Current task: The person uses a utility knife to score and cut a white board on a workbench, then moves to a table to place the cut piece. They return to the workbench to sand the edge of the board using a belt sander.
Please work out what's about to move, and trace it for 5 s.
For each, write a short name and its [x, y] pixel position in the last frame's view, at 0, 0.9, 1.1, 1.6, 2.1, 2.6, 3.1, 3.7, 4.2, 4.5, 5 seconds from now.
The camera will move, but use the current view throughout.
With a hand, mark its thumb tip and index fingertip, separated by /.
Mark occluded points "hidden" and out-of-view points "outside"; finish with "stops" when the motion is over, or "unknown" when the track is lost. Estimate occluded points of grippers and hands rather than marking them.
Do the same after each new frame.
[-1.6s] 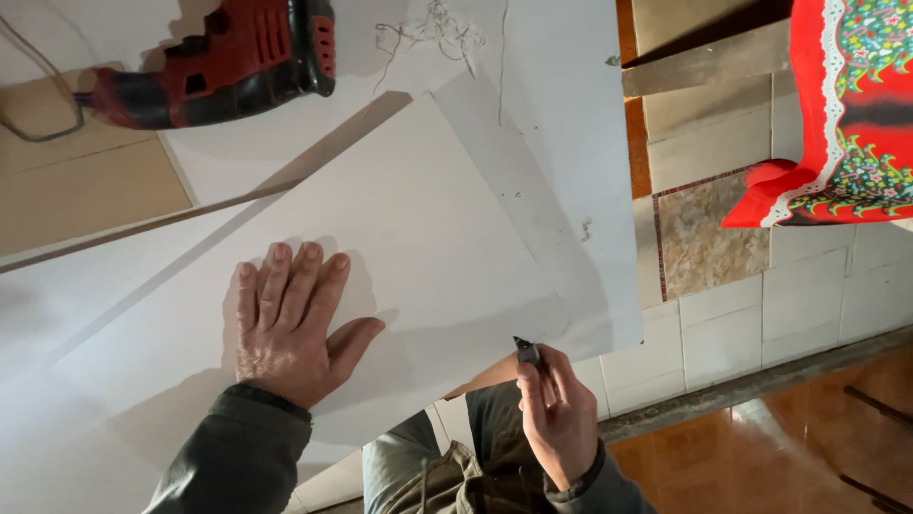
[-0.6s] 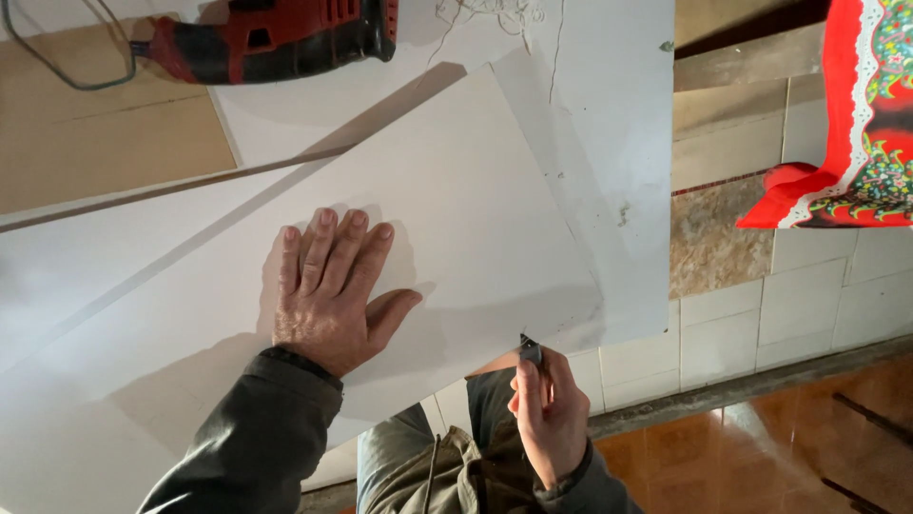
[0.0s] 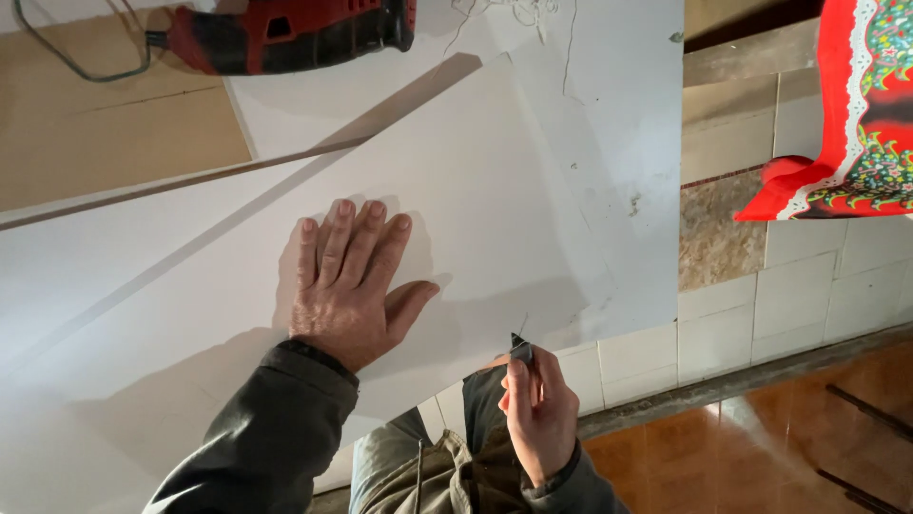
long white board: [311, 328] [311, 331] [308, 335] [308, 336] [319, 331] [338, 324] [345, 312] [348, 306] [374, 296] [369, 306] [324, 326]
utility knife: [524, 356] [506, 376] [496, 381] [480, 388] [474, 390] [468, 389] [454, 392] [438, 410] [438, 429] [500, 387] [506, 392]
left hand: [432, 287]/[402, 223] [449, 283]/[419, 217] [450, 285]/[419, 219] [457, 278]/[428, 214] [475, 270]/[446, 203] [503, 254]/[475, 184] [521, 239]/[491, 164] [532, 237]/[504, 161] [543, 227]/[521, 151] [400, 311]/[399, 251] [339, 342]/[328, 280]
right hand: [515, 366]/[511, 358] [495, 382]/[494, 374] [487, 388]/[487, 378] [471, 396]/[470, 392] [463, 400]/[465, 390] [458, 401]/[460, 392] [441, 406]/[443, 398] [428, 418]/[431, 400] [429, 441]/[437, 409] [494, 393]/[492, 383] [499, 398]/[495, 394]

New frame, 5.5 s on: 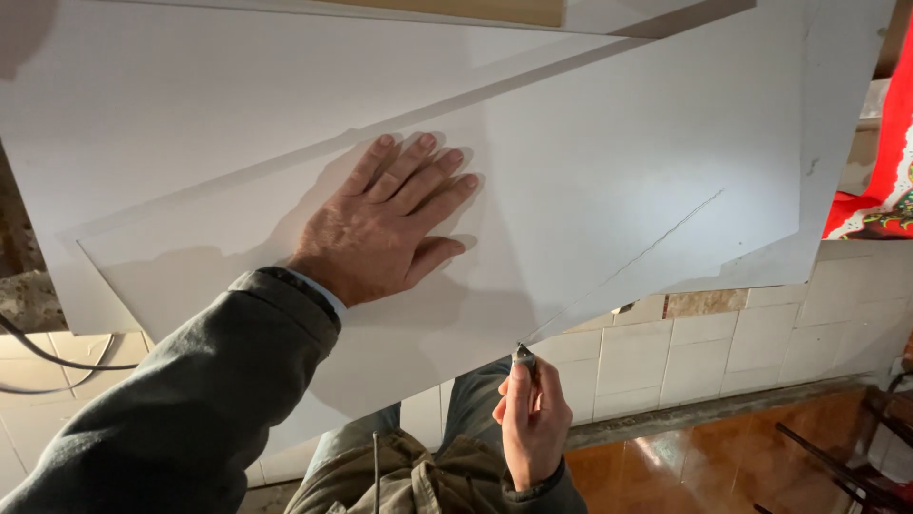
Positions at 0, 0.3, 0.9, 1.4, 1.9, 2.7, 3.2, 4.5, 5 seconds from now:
long white board: [449, 228] [455, 228] [453, 232] [451, 229] [430, 230] [412, 234] [404, 240] [383, 243] [372, 250]
utility knife: [526, 364] [515, 367] [476, 375] [458, 379] [422, 391] [378, 407] [351, 417] [317, 448] hidden
left hand: [460, 250]/[471, 179] [464, 251]/[474, 178] [462, 250]/[470, 178] [462, 246]/[469, 170] [452, 245]/[457, 167] [443, 239]/[445, 160] [440, 241]/[442, 160] [454, 235]/[458, 156] [459, 231]/[460, 150]
right hand: [514, 366]/[511, 358] [502, 374]/[498, 366] [468, 387]/[468, 376] [449, 390]/[447, 385] [412, 400]/[412, 394] [365, 417]/[370, 409] [339, 427]/[345, 418] [303, 444]/[311, 424] [290, 456]/[304, 430]

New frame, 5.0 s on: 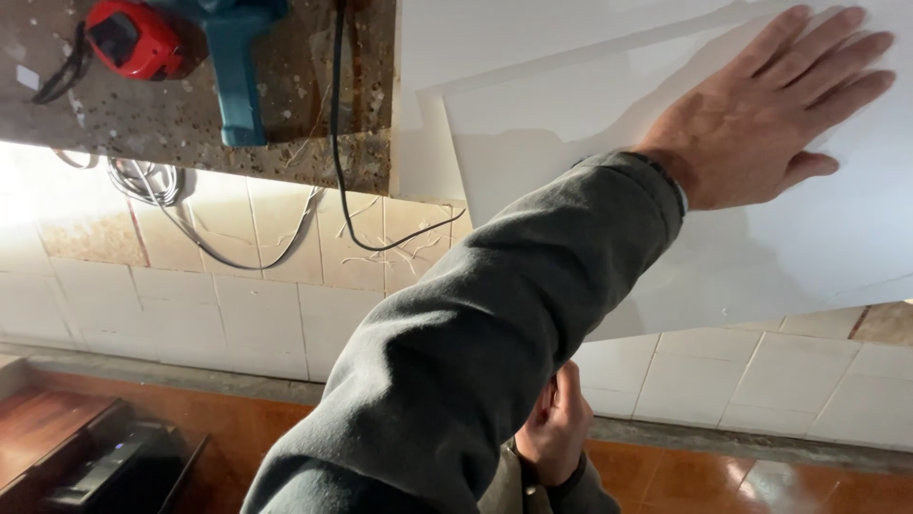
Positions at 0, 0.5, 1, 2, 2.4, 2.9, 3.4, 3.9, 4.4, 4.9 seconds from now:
long white board: [742, 171] [735, 178] [734, 183] outside outside outside outside outside [741, 219] [649, 215]
utility knife: hidden hidden hidden [616, 395] [717, 417] [726, 420] [742, 431] [816, 388] [832, 335] [789, 322]
left hand: [834, 167]/[886, 66] [853, 167]/[907, 67] [850, 156]/[902, 57] [780, 169]/[814, 105] [612, 329]/[590, 224] [667, 315]/[642, 227] [747, 396]/[784, 313] [712, 367]/[740, 303] [450, 249]/[437, 237] [366, 237]/[372, 248]
right hand: [531, 376]/[548, 355] [501, 390]/[547, 353] [493, 395]/[547, 347] [604, 396]/[601, 398] [695, 403]/[699, 425] [706, 415]/[714, 428] [722, 418]/[732, 434] [790, 383]/[807, 392] [820, 299]/[823, 294] [784, 276]/[780, 282]

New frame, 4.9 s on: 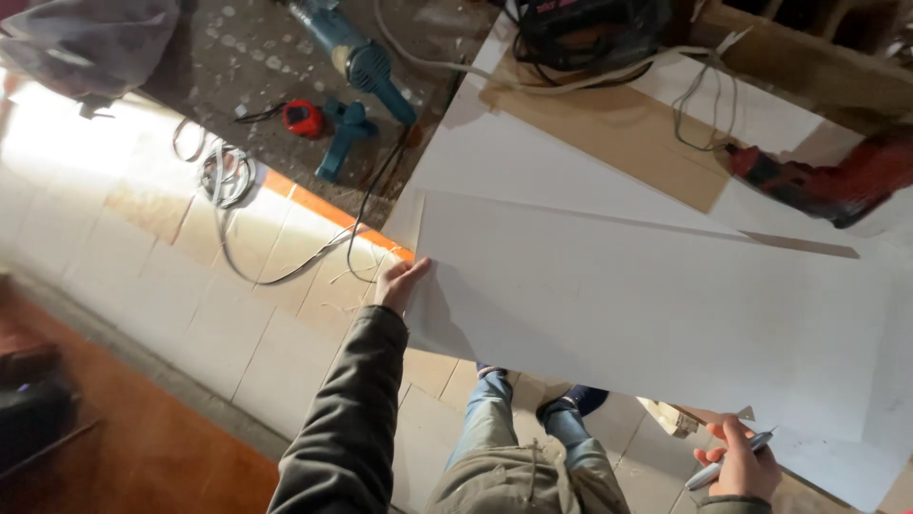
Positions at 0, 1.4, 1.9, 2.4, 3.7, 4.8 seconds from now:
long white board: [635, 311] hidden hidden [596, 320] [839, 335] outside
utility knife: [729, 461] [595, 469] [656, 511] outside outside outside
right hand: [733, 419]/[731, 425] [580, 470]/[576, 475] unknown

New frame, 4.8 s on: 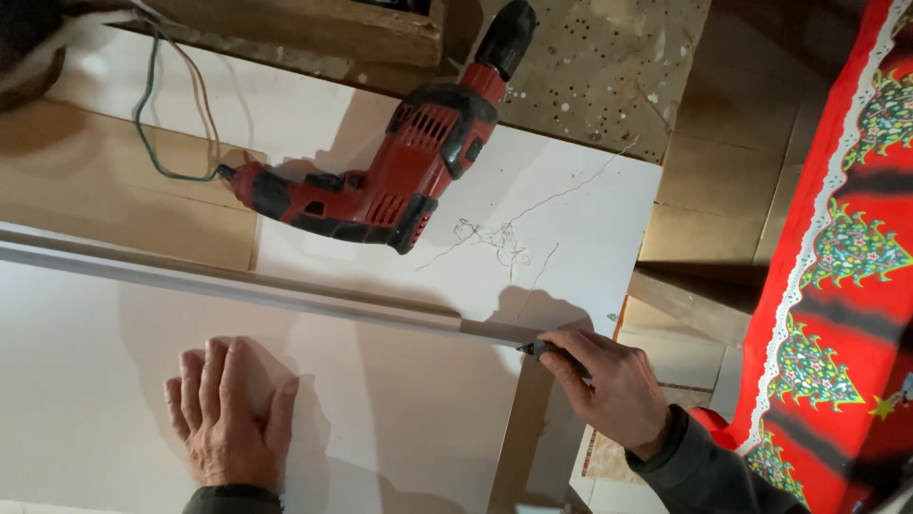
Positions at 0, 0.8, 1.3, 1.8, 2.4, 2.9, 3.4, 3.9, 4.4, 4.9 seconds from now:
long white board: [185, 417] [184, 411] [196, 403] [187, 427] [161, 484] outside outside outside outside outside
utility knife: [553, 354] [543, 349] [536, 366] [541, 368] [536, 412] [530, 462] [525, 501] outside outside outside
left hand: [290, 387]/[234, 346] [301, 379]/[245, 340] [305, 373]/[247, 334] [308, 373]/[250, 336] [308, 365]/[244, 328] [306, 354]/[240, 320] [305, 355]/[238, 323] [305, 358]/[237, 325] outside/[436, 469] outside/[497, 512]
right hand: [545, 357]/[547, 340] [542, 352]/[545, 335] [538, 371]/[542, 350] [542, 377]/[546, 355] [538, 422]/[539, 397] [533, 469]/[532, 446] [531, 507]/[526, 486] outside outside outside

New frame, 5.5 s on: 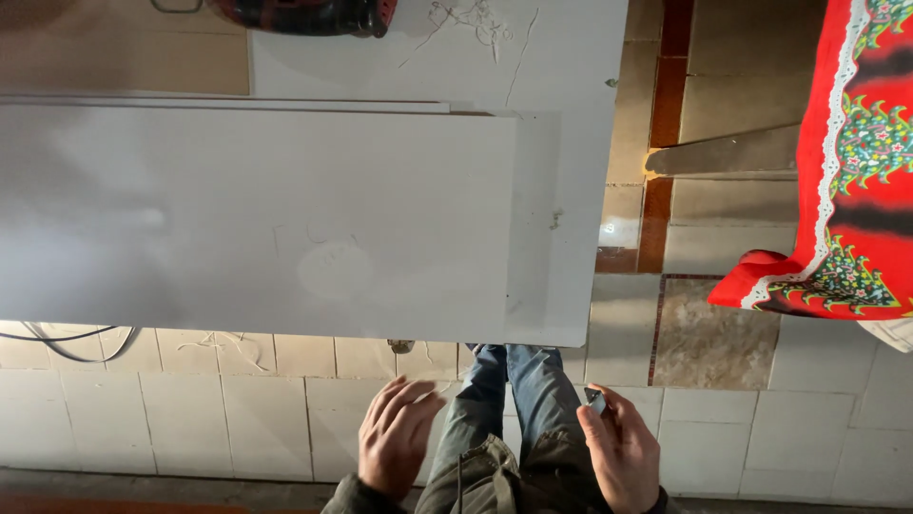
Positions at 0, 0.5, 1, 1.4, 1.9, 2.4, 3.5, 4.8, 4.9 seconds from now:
long white board: [171, 217] [171, 217] [111, 156] [156, 141] [193, 163] [207, 185] [223, 215] stops
utility knife: [598, 404] [525, 334] [543, 276] [554, 175] [544, 164] [535, 145] [527, 174] [526, 330] [567, 321]
right hand: [588, 407]/[594, 390] [486, 327]/[488, 326] [504, 241]/[506, 247] [517, 156]/[517, 164] [546, 154]/[544, 162] [534, 149]/[538, 140] [530, 173]/[535, 158] [531, 330]/[527, 319] [564, 325]/[565, 312]

